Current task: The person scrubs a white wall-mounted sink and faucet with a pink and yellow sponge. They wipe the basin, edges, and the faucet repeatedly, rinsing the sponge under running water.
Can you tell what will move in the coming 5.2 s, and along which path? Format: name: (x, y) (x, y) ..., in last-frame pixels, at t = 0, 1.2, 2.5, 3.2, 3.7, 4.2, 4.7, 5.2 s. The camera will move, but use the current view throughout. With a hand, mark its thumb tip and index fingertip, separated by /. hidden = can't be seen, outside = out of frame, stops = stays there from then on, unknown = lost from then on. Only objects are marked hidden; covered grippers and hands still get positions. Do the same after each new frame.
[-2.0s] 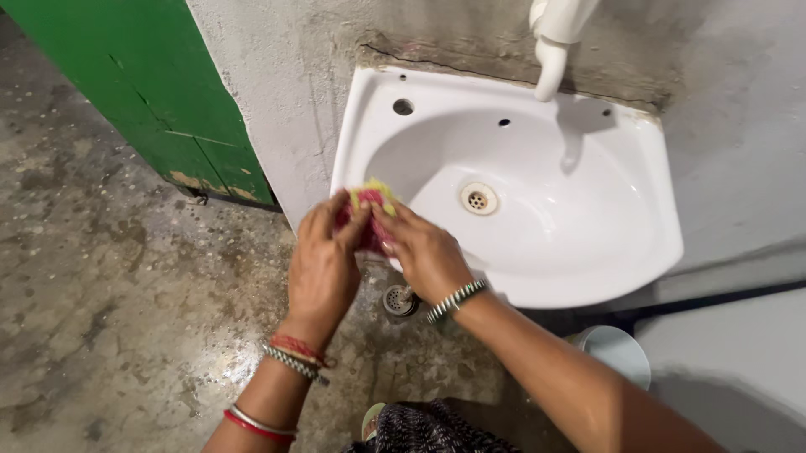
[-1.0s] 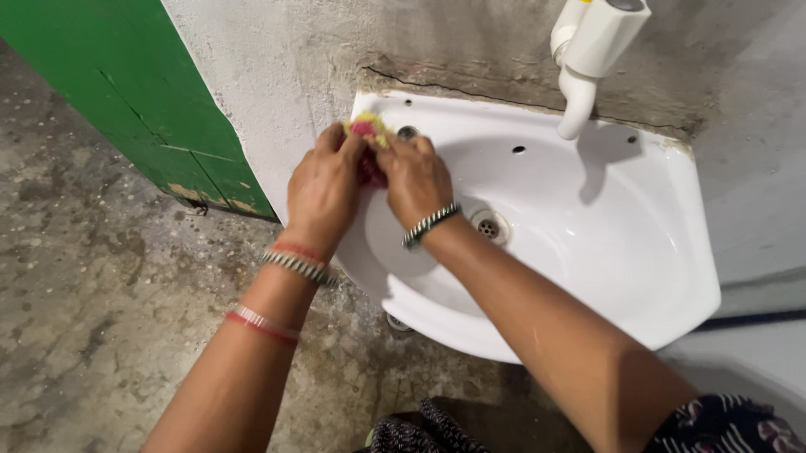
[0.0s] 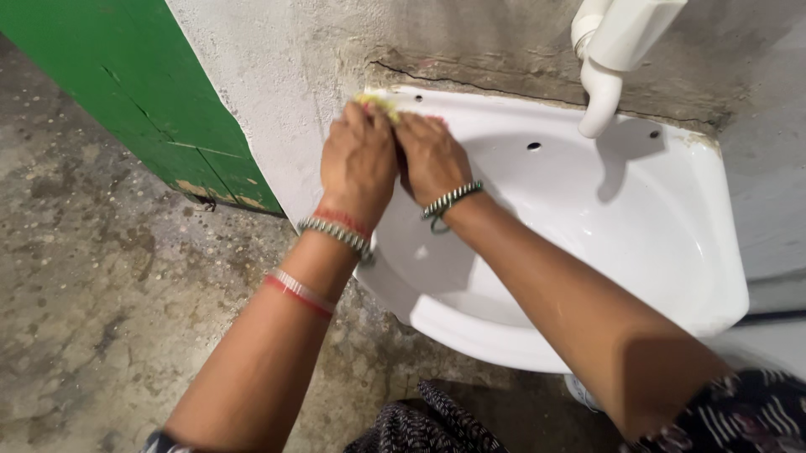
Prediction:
pink and yellow scrubbing sponge: (390, 123) (369, 139) (362, 141) (350, 200) (397, 100) (544, 92) (428, 67) (557, 78)
left hand: (379, 159)/(364, 110) (364, 170)/(345, 136) (362, 153)/(370, 137) (351, 229)/(324, 186) (396, 126)/(382, 78) (532, 120)/(535, 88) (420, 101)/(430, 66) (546, 121)/(563, 85)
right hand: (404, 150)/(393, 121) (387, 171)/(371, 131) (361, 147)/(354, 119) (349, 221)/(332, 187) (415, 123)/(399, 92) (549, 114)/(547, 91) (448, 92)/(438, 69) (574, 102)/(573, 86)

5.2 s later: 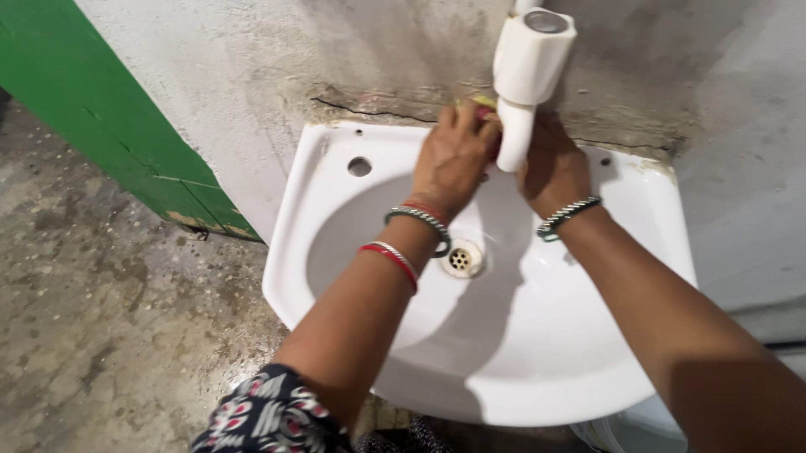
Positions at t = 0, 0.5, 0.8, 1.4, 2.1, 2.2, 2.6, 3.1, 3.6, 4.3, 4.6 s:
pink and yellow scrubbing sponge: (489, 118) (594, 143) (538, 134) (366, 109) (604, 143) (606, 145) (523, 134) (367, 118) (499, 151) (419, 152) (438, 150)
left hand: (480, 160)/(494, 126) (581, 159)/(589, 144) (493, 150)/(496, 139) (349, 146)/(350, 101) (591, 173)/(593, 150) (592, 178)/(593, 156) (493, 150)/(493, 127) (348, 151)/(349, 145) (487, 168)/(488, 153) (405, 179)/(402, 159) (426, 174)/(423, 159)
right hand: (510, 141)/(508, 125) (608, 167)/(597, 149) (525, 158)/(514, 135) (380, 135)/(362, 103) (608, 172)/(600, 143) (616, 177)/(607, 152) (516, 164)/(509, 149) (384, 145)/(362, 117) (503, 173)/(501, 151) (427, 175)/(419, 158) (443, 174)/(438, 155)

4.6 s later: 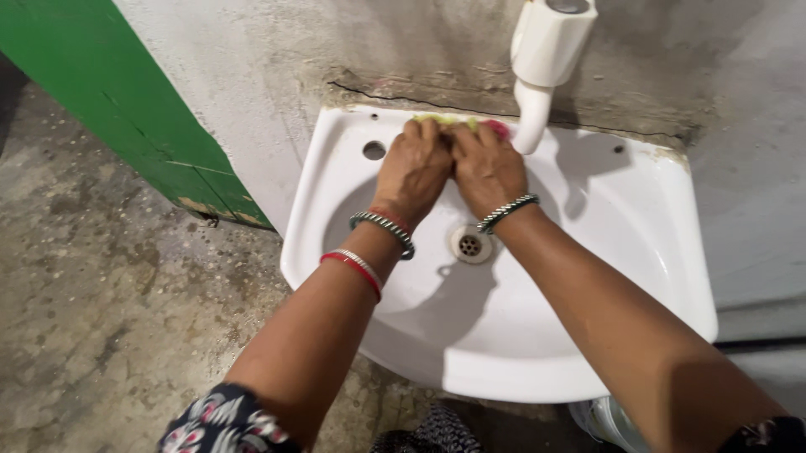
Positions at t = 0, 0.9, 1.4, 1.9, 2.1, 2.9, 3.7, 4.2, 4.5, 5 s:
pink and yellow scrubbing sponge: (453, 132) (451, 134) (490, 136) (645, 231) (637, 286) (486, 310) (439, 308) (415, 264) (475, 315) (415, 312)
left hand: (440, 157)/(438, 141) (429, 158)/(428, 143) (474, 158)/(472, 144) (620, 266)/(631, 245) (612, 304)/(646, 279) (481, 312)/(462, 303) (429, 290)/(419, 285) (416, 260)/(409, 239) (455, 319)/(442, 313) (405, 311)/(390, 302)
right hand: (458, 157)/(453, 137) (452, 156)/(444, 137) (488, 164)/(491, 149) (618, 260)/(653, 253) (614, 321)/(648, 308) (503, 308)/(504, 310) (451, 315)/(444, 303) (417, 284)/(421, 240) (484, 319)/(488, 309) (435, 316)/(434, 309)

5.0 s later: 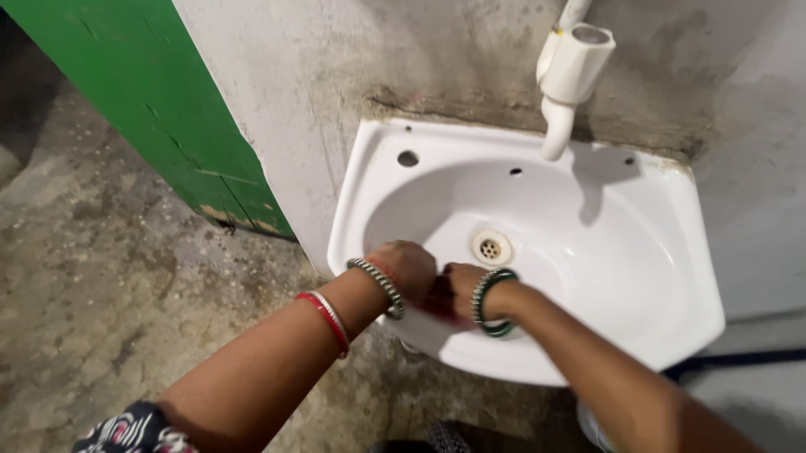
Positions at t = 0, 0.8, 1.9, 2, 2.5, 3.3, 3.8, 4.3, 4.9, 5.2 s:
pink and yellow scrubbing sponge: (438, 298) (455, 292) (491, 294) (492, 293) (536, 304) (612, 242) (633, 247) (630, 240) (633, 245) (583, 196)
left hand: (431, 296)/(415, 289) (447, 272)/(434, 267) (482, 295)/(474, 288) (484, 283)/(476, 276) (519, 298)/(511, 286) (622, 292)/(609, 276) (635, 276)/(617, 272) (618, 260)/(602, 249) (630, 262)/(603, 239) (586, 215)/(556, 189)
right hand: (456, 303)/(454, 297) (453, 294)/(455, 286) (506, 298)/(510, 297) (496, 284)/(493, 268) (551, 300)/(544, 288) (620, 253)/(598, 241) (630, 260)/(609, 238) (636, 250)/(614, 221) (639, 247)/(618, 217) (598, 189)/(572, 174)

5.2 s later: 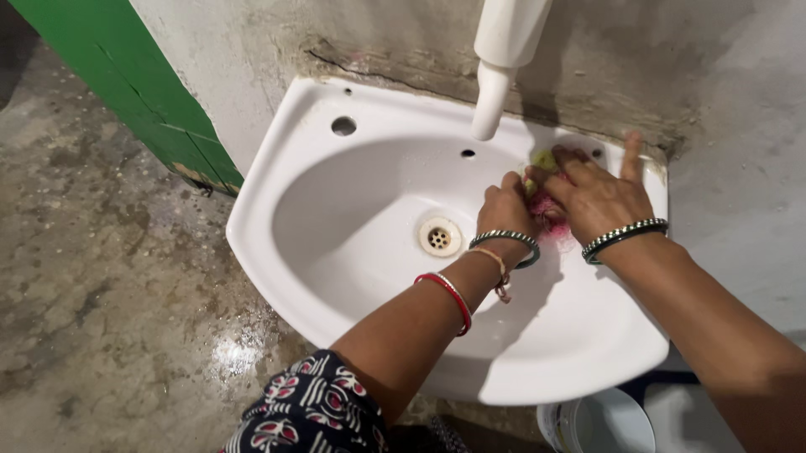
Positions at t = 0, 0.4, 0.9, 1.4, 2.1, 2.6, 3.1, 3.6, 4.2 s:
pink and yellow scrubbing sponge: (548, 199) (585, 235) (582, 248) (559, 206) (476, 147) (433, 116) (491, 131) (413, 115) (439, 125)
left hand: (550, 221)/(521, 186) (583, 270)/(558, 227) (576, 262)/(562, 238) (566, 237)/(531, 197) (467, 149)/(473, 124) (421, 143)/(417, 100) (507, 153)/(503, 132) (409, 139)/(408, 107) (429, 139)/(436, 109)
right hand: (563, 192)/(537, 171) (587, 240)/(569, 204) (585, 254)/(581, 213) (565, 208)/(557, 168) (484, 148)/(500, 134) (451, 137)/(439, 102) (524, 164)/(526, 125) (444, 138)/(429, 91) (447, 154)/(454, 100)

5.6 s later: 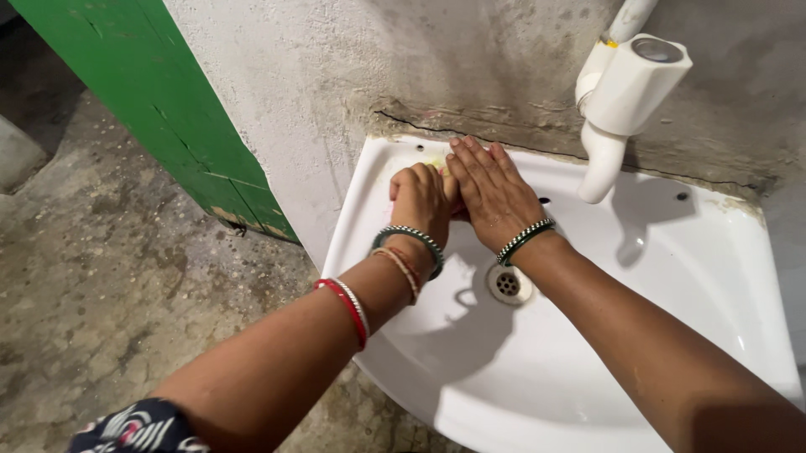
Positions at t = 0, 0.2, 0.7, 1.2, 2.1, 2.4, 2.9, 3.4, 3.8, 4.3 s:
pink and yellow scrubbing sponge: (443, 182) (506, 173) (566, 183) (399, 178) (362, 221) (365, 191) (325, 292) (348, 217) (346, 232) (337, 308)
left hand: (434, 209)/(427, 182) (494, 185)/(489, 163) (541, 194)/(567, 169) (408, 197)/(390, 153) (367, 230)/(349, 195) (373, 194)/(362, 173) (322, 288)/(333, 266) (340, 215)/(359, 201) (341, 216)/(362, 228) (324, 286)/(346, 278)
right hand: (465, 197)/(453, 154) (527, 183)/(522, 139) (577, 218)/(589, 171) (415, 184)/(404, 154) (355, 222)/(337, 189) (355, 182)/(345, 155) (297, 268)/(302, 257) (319, 192)/(334, 187) (319, 207)/(338, 204) (303, 279)/(322, 271)

